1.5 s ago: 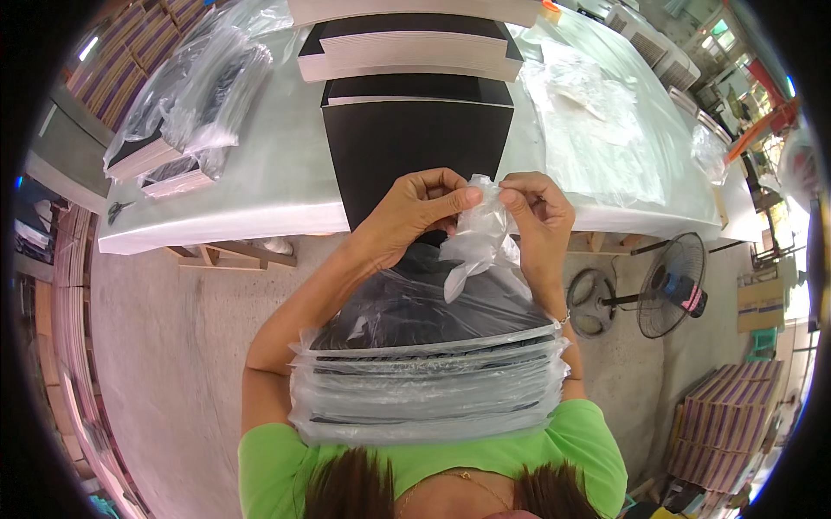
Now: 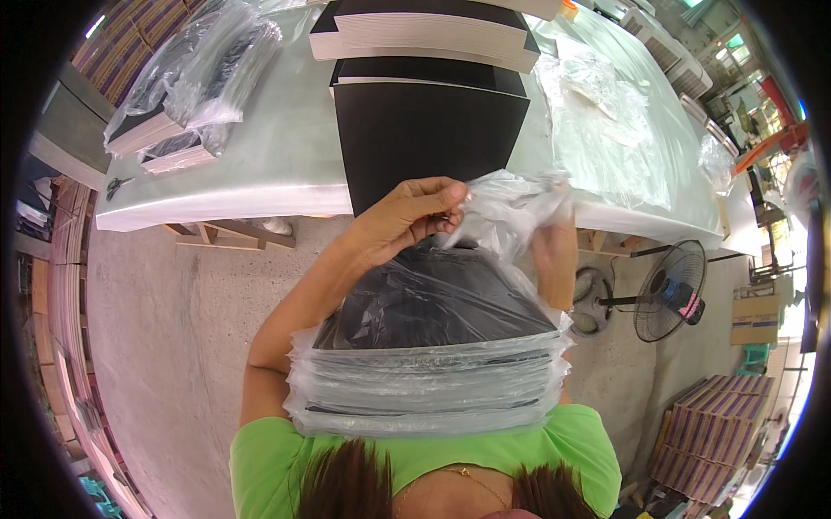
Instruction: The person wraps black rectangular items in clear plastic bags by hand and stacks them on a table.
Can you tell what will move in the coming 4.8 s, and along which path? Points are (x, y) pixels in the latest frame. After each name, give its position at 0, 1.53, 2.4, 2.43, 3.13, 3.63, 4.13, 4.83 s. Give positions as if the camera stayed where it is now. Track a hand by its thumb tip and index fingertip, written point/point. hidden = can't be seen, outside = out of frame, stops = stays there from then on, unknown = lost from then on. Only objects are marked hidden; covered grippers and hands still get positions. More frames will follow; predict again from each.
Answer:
bunch of clear plastic bags: (506, 218) (455, 250) (569, 286) (576, 296) (526, 217) (487, 212) (484, 224) (495, 228)
clear plastic bag: hidden hidden (449, 219) (451, 223) (472, 218) (460, 208) (465, 224) (461, 217)
left hand: (456, 187)/(462, 196) (446, 230)/(422, 202) (361, 182)/(370, 162) (361, 181)/(368, 162) (472, 161)/(476, 151) (471, 182)/(464, 140) (476, 189)/(471, 146) (443, 171)/(441, 142)
right hand: (550, 190)/(543, 179) (465, 225)/(468, 213) (608, 305)/(611, 303) (621, 313)/(623, 311) (476, 213)/(486, 206) (464, 202)/(473, 189) (487, 199)/(489, 162) (505, 200)/(509, 189)

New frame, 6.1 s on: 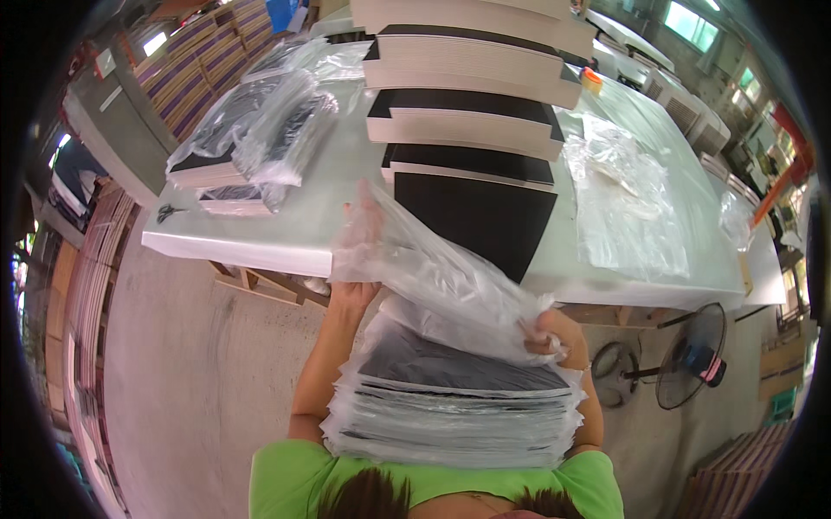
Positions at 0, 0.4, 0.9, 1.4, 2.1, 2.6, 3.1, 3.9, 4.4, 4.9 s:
bunch of clear plastic bags: (506, 331) (541, 322) (491, 301) (497, 297) (519, 340) (575, 339) (557, 284) (564, 314) (535, 313) (539, 312)
black and white cardboard sheet: (470, 223) (470, 223) (470, 223) (462, 254) (454, 315) (457, 351) (467, 346) stops
clear plastic bag: (435, 275) (491, 295) (471, 230) (469, 227) (453, 318) (455, 354) (465, 352) stops
clear plastic bag: hidden hidden hidden hidden hidden hidden hidden (499, 277) (512, 310) (517, 304)
left hand: (346, 217)/(371, 211) (378, 306)/(414, 309) (377, 217)/(378, 201) (366, 236)/(385, 188) (379, 302)/(388, 290) (384, 299)/(385, 295) (550, 245)/(550, 256) (495, 229)/(498, 245) (525, 289)/(518, 284) (505, 267)/(496, 266)
right hand: (549, 319)/(532, 321) (613, 257)/(582, 255) (557, 249)/(575, 212) (570, 238)/(565, 198) (541, 315)/(533, 312) (627, 290)/(614, 288) (658, 236)/(572, 185) (616, 289)/(610, 267) (532, 288)/(533, 270) (554, 286)/(553, 283)

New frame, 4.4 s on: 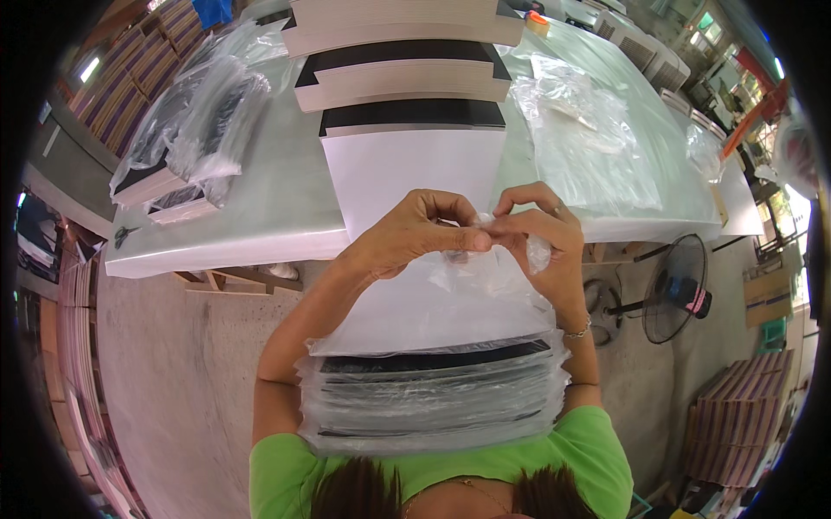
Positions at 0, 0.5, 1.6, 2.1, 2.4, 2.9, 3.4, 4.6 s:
bunch of clear plastic bags: (500, 266) (505, 264) (434, 320) (534, 268) (548, 263) (528, 246) (507, 228) hidden
black and white cardboard sheet: (413, 175) (413, 175) (413, 175) (413, 175) (413, 175) (413, 175) (411, 195) (425, 276)
clear plastic bag: (474, 266) (479, 258) (432, 243) (433, 230) (437, 239) (448, 195) (419, 147) (426, 276)
left hand: (484, 240)/(477, 236) (458, 219)/(449, 220) (305, 181)/(336, 170) (296, 183)/(332, 174) (325, 221)/(357, 206) (354, 211)/(354, 187) (314, 173)/(329, 128) (360, 280)/(361, 276)
right hand: (493, 238)/(490, 218) (518, 233)/(516, 230) (558, 246)/(540, 237) (551, 254)/(529, 235) (534, 256)/(526, 221) (552, 188)/(551, 176) (520, 148)/(511, 127) (508, 315)/(499, 309)

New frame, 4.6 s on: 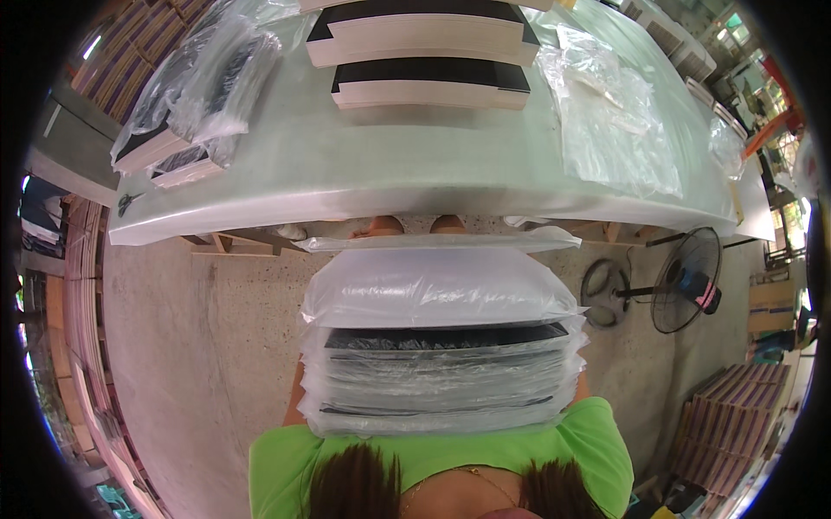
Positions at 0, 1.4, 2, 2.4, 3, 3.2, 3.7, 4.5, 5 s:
stack of plastic-wrapped black sheets: (441, 357) (440, 333) (435, 315) (440, 314) (442, 298) (443, 297) (445, 304) (440, 310) (435, 316)
bunch of clear plastic bags: hidden (519, 130) (519, 130) (519, 130) (607, 62) (575, 99) (591, 144) (517, 126) (539, 180)
black and white cardboard sheet: (439, 243) (444, 248) (433, 266) hidden hidden hidden hidden hidden hidden
clear plastic bag: (439, 243) (444, 254) (434, 268) hidden hidden hidden hidden hidden hidden
left hand: (370, 243)/(371, 239) (341, 277)/(373, 244) (295, 329)/(369, 302) (302, 320)/(375, 300) (335, 311)/(374, 289) (358, 296)/(373, 287) (306, 279)/(374, 283) (315, 281)/(369, 278) (325, 277)/(371, 273)
right hand: (522, 288)/(512, 282) (539, 298)/(523, 262) (577, 283)/(522, 299) (523, 175)/(531, 138) (613, 63)/(621, 56) (546, 88)/(547, 82) (583, 140)/(588, 130) (541, 110)/(547, 99) (574, 184)/(572, 163)

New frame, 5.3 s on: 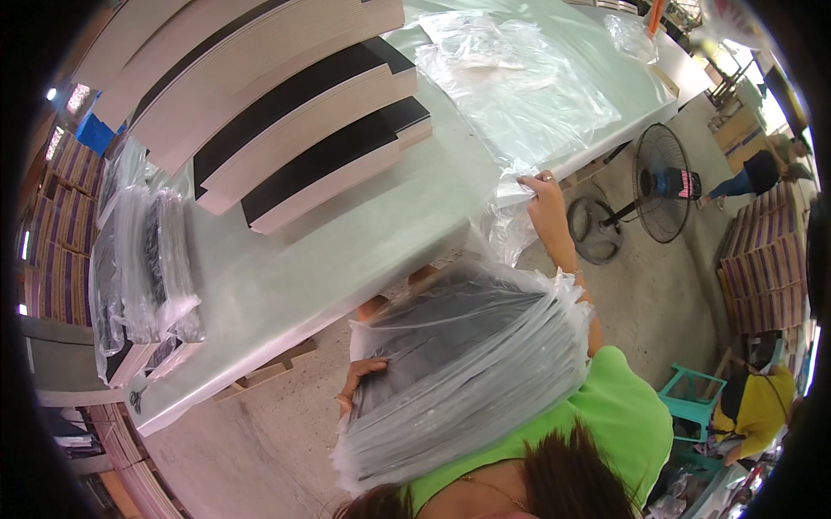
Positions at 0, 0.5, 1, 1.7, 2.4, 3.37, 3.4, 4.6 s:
stack of plastic-wrapped black sheets: hidden hidden hidden (434, 351) (408, 311) (398, 261) (389, 250) (305, 160)
bunch of clear plastic bags: (506, 221) (520, 228) (535, 237) hidden hidden hidden hidden (545, 102)
right hand: (536, 195)/(520, 180) (526, 185)/(519, 159) (533, 192)/(523, 174) (516, 351)/(511, 304) (481, 326)/(475, 289) (486, 301)/(484, 279) (485, 293)/(484, 273) outside

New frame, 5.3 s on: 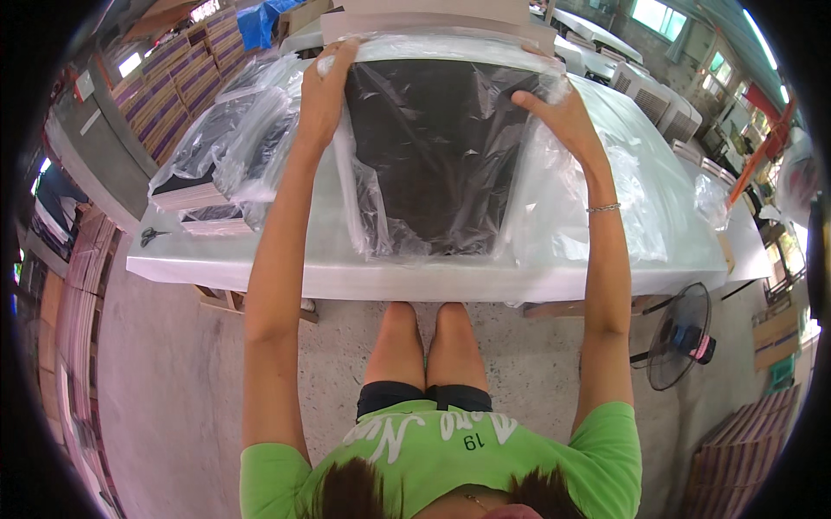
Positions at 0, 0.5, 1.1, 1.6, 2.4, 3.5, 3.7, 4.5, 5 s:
bunch of clear plastic bags: (552, 195) (546, 186) (513, 263) (495, 274) (520, 267) (552, 144) (564, 150) (586, 172) (522, 279)
left hand: (354, 44)/(361, 40) (375, 87)/(348, 62) (389, 183)/(363, 156) (386, 184)/(356, 156) (397, 215)/(369, 182) (391, 226)/(374, 207) (382, 218)/(372, 212) (359, 214)/(358, 216) (350, 132)/(320, 104)
right hand: (515, 93)/(533, 58) (515, 100)/(531, 72) (497, 177)/(510, 160) (498, 184)/(515, 163) (525, 187)/(533, 168) (428, 86)/(440, 36) (430, 92)/(446, 47) (434, 106)/(452, 45) (533, 171)/(550, 151)

